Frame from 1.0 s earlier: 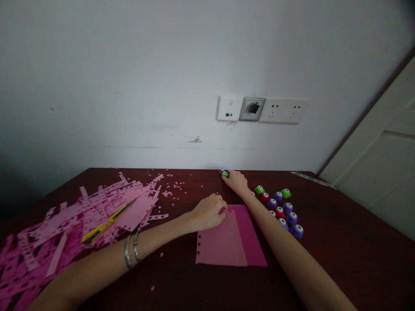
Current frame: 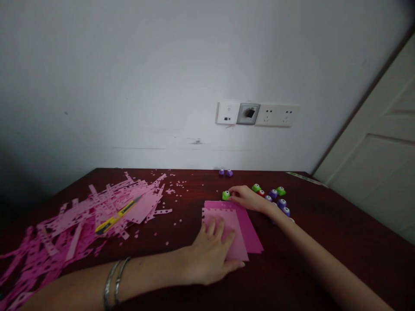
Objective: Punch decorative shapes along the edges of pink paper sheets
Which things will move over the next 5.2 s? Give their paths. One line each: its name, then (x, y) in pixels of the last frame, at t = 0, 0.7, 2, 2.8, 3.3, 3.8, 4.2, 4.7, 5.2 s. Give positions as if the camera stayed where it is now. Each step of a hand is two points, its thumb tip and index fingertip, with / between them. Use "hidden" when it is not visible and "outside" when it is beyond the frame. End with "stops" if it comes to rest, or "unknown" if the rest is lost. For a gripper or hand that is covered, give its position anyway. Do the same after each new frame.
light pink paper sheet with punched edges: (225, 234) (225, 237) (242, 235) (241, 230) (242, 228) (242, 223) stops
left hand: (243, 265)/(235, 230) (213, 221)/(210, 210) (216, 210)/(213, 213) (218, 208)/(217, 211) (220, 206)/(219, 209) (220, 203)/(218, 206) (219, 201)/(219, 202) (217, 191)/(217, 193) (225, 198)/(219, 203)
right hand: (228, 198)/(228, 197) (230, 206)/(228, 202) (232, 212)/(240, 220) (239, 208)/(241, 212) (241, 206)/(242, 210) (242, 203)/(242, 209) (242, 202)/(241, 208) (239, 192)/(241, 197) (228, 197)/(233, 204)

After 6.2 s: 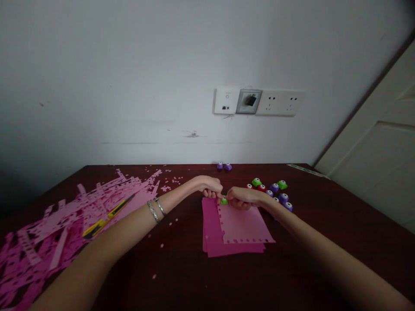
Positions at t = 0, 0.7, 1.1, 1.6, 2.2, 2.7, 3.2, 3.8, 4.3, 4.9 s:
light pink paper sheet with punched edges: (242, 221) (242, 221) (242, 221) (241, 223) (239, 223) (237, 225) (235, 224) (232, 223) stops
green craft punch: (224, 201) (223, 202) (226, 201) (223, 202) (225, 198) (240, 186) (246, 183) (249, 184) (252, 186) (252, 186)
left hand: (222, 201)/(218, 202) (221, 201)/(219, 204) (224, 199)/(220, 201) (241, 264)/(233, 227) (235, 266)/(231, 229) (224, 263)/(226, 231) (219, 249)/(222, 229) (222, 232)/(219, 215) (213, 165)/(212, 166) (219, 167)/(220, 168)
right hand: (228, 201)/(236, 199) (226, 203)/(234, 201) (229, 196)/(234, 198) (227, 202)/(220, 198) (228, 198)/(223, 194) (238, 185)/(243, 184) (246, 183)/(251, 183) (238, 175)/(237, 174) (225, 168)/(222, 167) (222, 168)/(222, 167)

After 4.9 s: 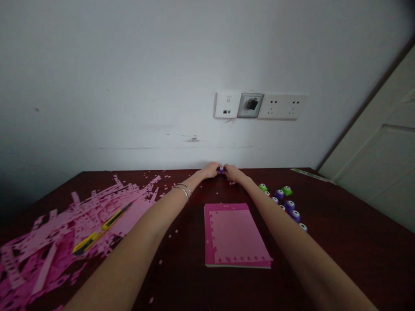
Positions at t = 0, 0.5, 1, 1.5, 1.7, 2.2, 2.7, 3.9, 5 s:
purple craft punch: (221, 170) (221, 171) (220, 190) (219, 203) stops
left hand: (220, 173)/(221, 174) (220, 175)/(220, 173) (219, 195)/(219, 188) (219, 208)/(220, 202) (219, 209)/(220, 203) (219, 210)/(220, 204) (214, 218)/(211, 214) (209, 212)/(206, 215) (208, 209)/(207, 211)
right hand: (224, 173)/(223, 172) (224, 175)/(222, 171) (224, 193)/(221, 188) (224, 207)/(221, 202) (224, 207)/(221, 202) (225, 208)/(222, 200) (233, 217)/(232, 211) (236, 211)/(238, 215) (237, 209)/(238, 213)

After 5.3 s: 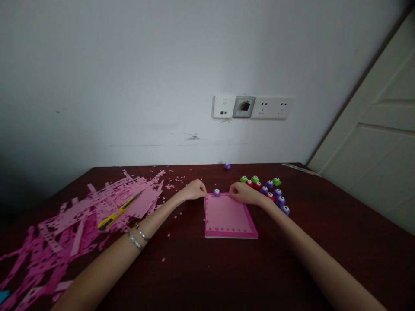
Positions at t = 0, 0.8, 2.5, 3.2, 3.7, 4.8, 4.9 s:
left hand: (207, 195)/(206, 197) (208, 189)/(205, 192) (215, 193)/(214, 199) (216, 192)/(215, 197) (215, 192)/(214, 199) (216, 188)/(210, 195) (216, 189)/(209, 195)
right hand: (232, 194)/(232, 198) (229, 189)/(230, 191) (219, 194)/(217, 198) (223, 197)/(221, 202) (217, 192)/(228, 198) (217, 188)/(230, 195) (217, 188)/(230, 194)

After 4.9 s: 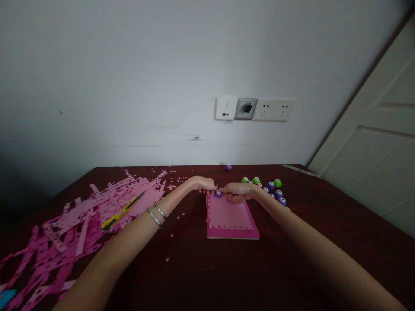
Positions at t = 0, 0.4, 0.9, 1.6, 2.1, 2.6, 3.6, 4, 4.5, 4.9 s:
purple craft punch: (219, 194) (219, 195) (218, 195) (219, 195) (218, 194) (218, 194) (242, 186) (250, 187) stops
left hand: (218, 190)/(211, 196) (216, 196)/(212, 198) (213, 193)/(213, 197) (213, 194)/(215, 197) (220, 186)/(215, 194) (230, 241)/(223, 213) (226, 242)/(224, 218) (223, 235)/(225, 219) (223, 192)/(224, 184) (210, 177)/(214, 177)
right hand: (219, 189)/(232, 195) (218, 193)/(230, 195) (222, 196)/(228, 192) (219, 196)/(229, 194) (221, 185)/(231, 190) (221, 196)/(217, 193) (243, 188)/(244, 186) (249, 187)/(252, 186) (238, 171)/(238, 171) (228, 168)/(231, 169)

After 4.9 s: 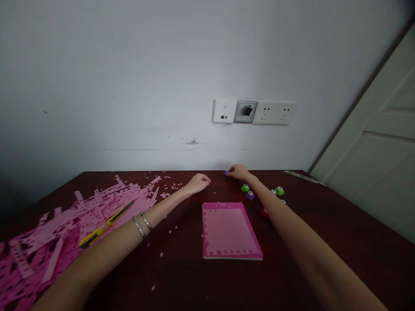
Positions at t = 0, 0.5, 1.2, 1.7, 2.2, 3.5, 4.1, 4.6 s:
purple craft punch: (227, 173) (227, 169) (224, 193) (221, 198) (220, 190) (218, 204) stops
left hand: (208, 184)/(211, 184) (208, 181)/(211, 182) (218, 194)/(222, 191) (219, 202)/(223, 199) (219, 195)/(220, 190) (215, 206)/(215, 202) (209, 216)/(207, 213) (209, 210)/(205, 211)
right hand: (226, 174)/(229, 175) (227, 171)/(228, 170) (228, 197)/(223, 192) (225, 202)/(217, 196) (224, 196)/(221, 192) (224, 207)/(220, 201) (229, 212)/(227, 211) (227, 209)/(228, 211)

